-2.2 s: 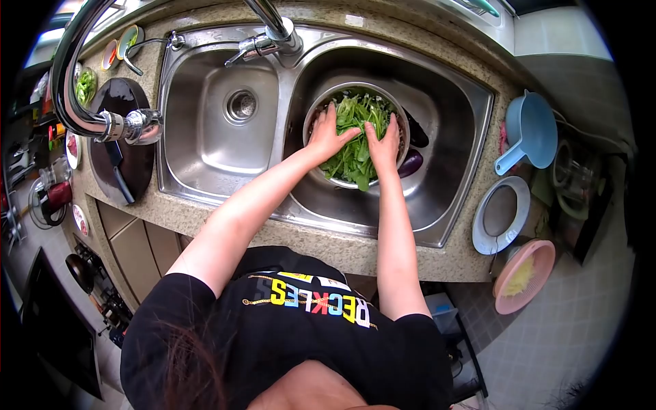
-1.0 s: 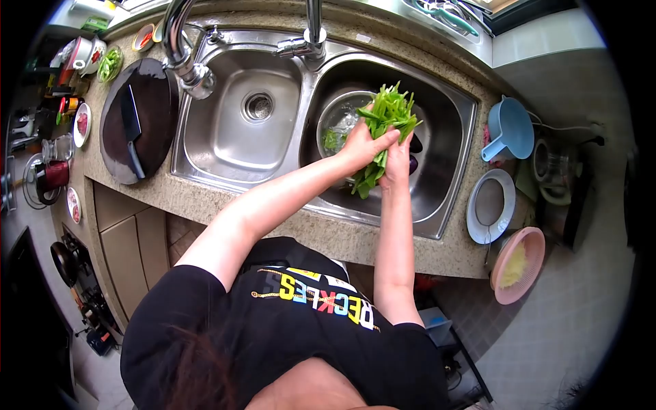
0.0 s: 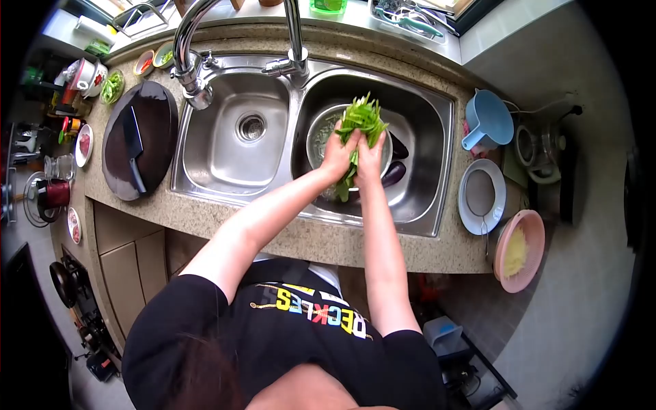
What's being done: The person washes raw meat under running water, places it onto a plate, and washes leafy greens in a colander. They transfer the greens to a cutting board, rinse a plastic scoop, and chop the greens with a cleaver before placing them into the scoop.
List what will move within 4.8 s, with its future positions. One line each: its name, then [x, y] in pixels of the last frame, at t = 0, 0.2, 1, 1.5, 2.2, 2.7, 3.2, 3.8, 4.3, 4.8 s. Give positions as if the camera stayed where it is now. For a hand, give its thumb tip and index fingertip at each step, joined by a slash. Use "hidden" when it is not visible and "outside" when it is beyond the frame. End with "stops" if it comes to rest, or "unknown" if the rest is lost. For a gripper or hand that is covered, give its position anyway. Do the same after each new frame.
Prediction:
bunch of leafy greens: [359, 131] [385, 97] [387, 110] [369, 148] [224, 168] [122, 143] [130, 131] [125, 137] stops
left hand: [359, 127]/[357, 120] [383, 101]/[382, 88] [385, 111]/[383, 99] [374, 145]/[367, 136] [191, 174]/[200, 152] [109, 155]/[110, 131] [122, 142]/[112, 116] [112, 149]/[103, 112] [112, 142]/[101, 114] [127, 155]/[124, 141]
right hand: [360, 131]/[373, 118] [385, 104]/[405, 86] [387, 114]/[406, 99] [369, 139]/[383, 131] [207, 162]/[226, 145] [102, 135]/[100, 132] [131, 142]/[135, 135] [131, 142]/[119, 130] [184, 149]/[184, 144] [366, 148]/[380, 148]

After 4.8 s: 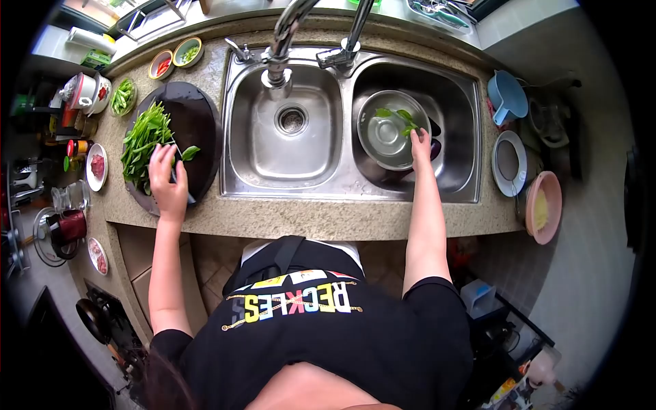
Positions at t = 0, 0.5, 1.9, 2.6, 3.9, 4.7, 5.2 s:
left hand: [179, 162]/[174, 146] [257, 176]/[262, 164] [297, 212]/[300, 203] [302, 211]/[304, 202] [114, 187]/[95, 177] [139, 162]/[125, 144] [123, 156]/[122, 154]
right hand: [411, 129]/[421, 129] [363, 132]/[363, 134] [368, 119]/[366, 125] [406, 143]/[410, 147] [133, 157]/[125, 148] [106, 155]/[92, 138] [126, 136]/[123, 125]

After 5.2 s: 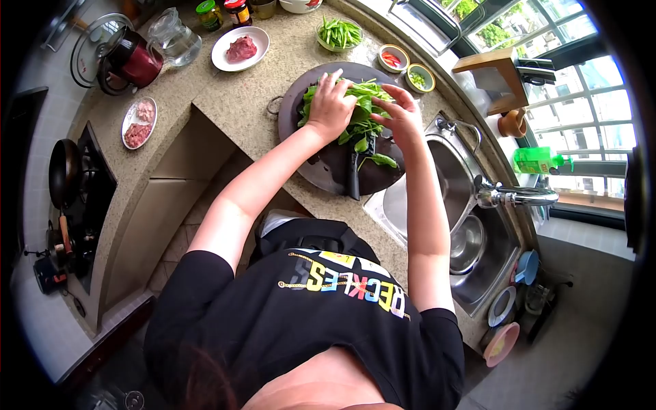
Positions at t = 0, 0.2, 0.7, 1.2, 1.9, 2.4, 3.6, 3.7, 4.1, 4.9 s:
black cleaver: [355, 166] [355, 166] [355, 166] [355, 166] [365, 146] [383, 149] [423, 213] [423, 214] [425, 212] [435, 224]
left hand: [352, 103]/[352, 100] [354, 113]/[353, 94] [350, 121]/[347, 84] [365, 148]/[377, 89] [359, 120]/[372, 79] [357, 111]/[363, 81] [361, 132]/[368, 91] [355, 144]/[368, 126] [359, 134]/[356, 129] [407, 205]/[407, 179]
right hand: [386, 102]/[385, 88] [400, 138]/[400, 131] [407, 161]/[407, 157] [388, 121]/[398, 113] [350, 178]/[368, 169] [373, 187]/[386, 178] [409, 252]/[414, 247] [410, 253]/[414, 247] [415, 252]/[419, 246] [424, 260]/[427, 255]

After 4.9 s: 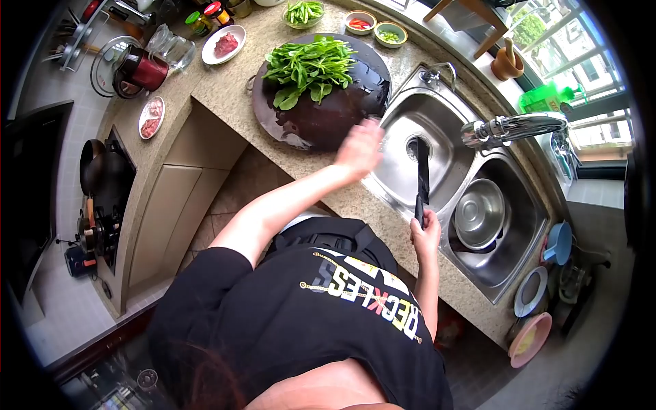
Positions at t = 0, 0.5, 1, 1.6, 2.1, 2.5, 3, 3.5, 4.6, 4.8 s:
bunch of leafy greens: [310, 67] [310, 67] [309, 62] [313, 61] [315, 69] [313, 75] [311, 84] stops
black cleaver: [422, 177] [433, 187] [413, 171] [414, 167] [419, 162] [421, 159] [424, 143] [433, 155] [408, 137] [403, 133]
left hand: [382, 155]/[378, 127] [316, 104]/[329, 95] [304, 75]/[305, 73] [318, 63]/[317, 60] [335, 55]/[318, 17] [336, 88]/[330, 51] [335, 103]/[334, 68] [336, 103]/[330, 69] [325, 101]/[339, 76] [326, 104]/[338, 75]
right hand: [413, 220]/[418, 215] [422, 223]/[427, 221] [405, 211]/[411, 206] [403, 207]/[410, 205] [420, 202]/[420, 199] [411, 201]/[411, 201] [414, 182]/[412, 190] [413, 194]/[415, 198] [387, 178]/[389, 179] [390, 165]/[399, 162]

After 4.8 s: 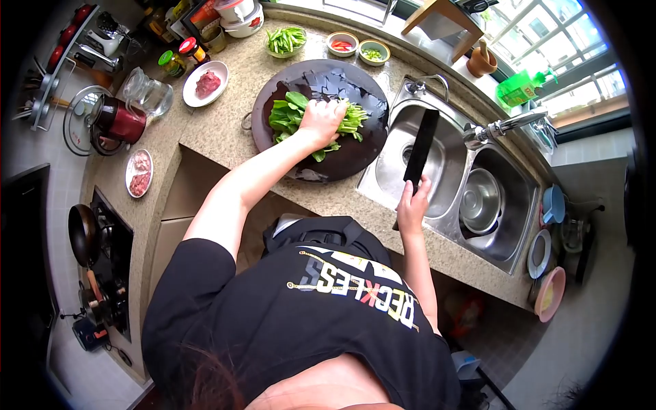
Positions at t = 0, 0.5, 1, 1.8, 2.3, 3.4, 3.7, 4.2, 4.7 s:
black cleaver: [420, 152] [396, 155] [371, 125] [367, 122] [358, 114] [358, 123] [355, 115] [354, 109] [351, 126]
left hand: [336, 134]/[344, 103] [343, 127]/[343, 104] [345, 132]/[345, 106] [349, 125]/[346, 107] [349, 123]/[345, 106] [346, 115]/[343, 106] [346, 115]/[343, 106] [343, 112]/[340, 97] [337, 113]/[334, 105]
right hand: [410, 182]/[417, 177] [395, 185]/[402, 174] [375, 162]/[382, 147] [373, 152]/[379, 148] [361, 147]/[367, 143] [367, 157]/[372, 152] [364, 145]/[370, 141] [358, 144]/[365, 138] [357, 160]/[364, 158]

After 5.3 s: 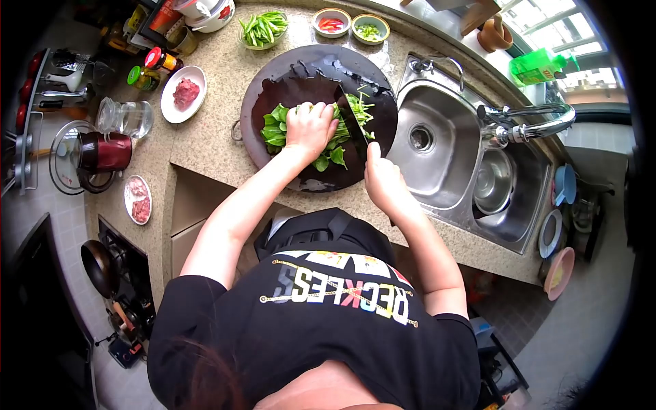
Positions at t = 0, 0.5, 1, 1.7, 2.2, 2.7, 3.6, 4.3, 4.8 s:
black cleaver: [352, 125] [339, 105] [348, 111] [344, 131] [342, 127] [326, 107] [329, 132] [321, 125] [314, 116]
left hand: [334, 121]/[330, 109] [335, 122]/[330, 109] [331, 149]/[326, 103] [324, 147]/[318, 102] [321, 146]/[315, 112] [322, 145]/[317, 112] [317, 152]/[296, 101] [309, 147]/[303, 115] [307, 147]/[303, 115]
right hand: [374, 167]/[375, 155] [355, 151]/[359, 135] [365, 149]/[368, 139] [358, 169]/[365, 160] [357, 168]/[364, 156] [341, 150]/[344, 139] [346, 176]/[351, 162] [343, 163]/[345, 152] [337, 160]/[339, 146]

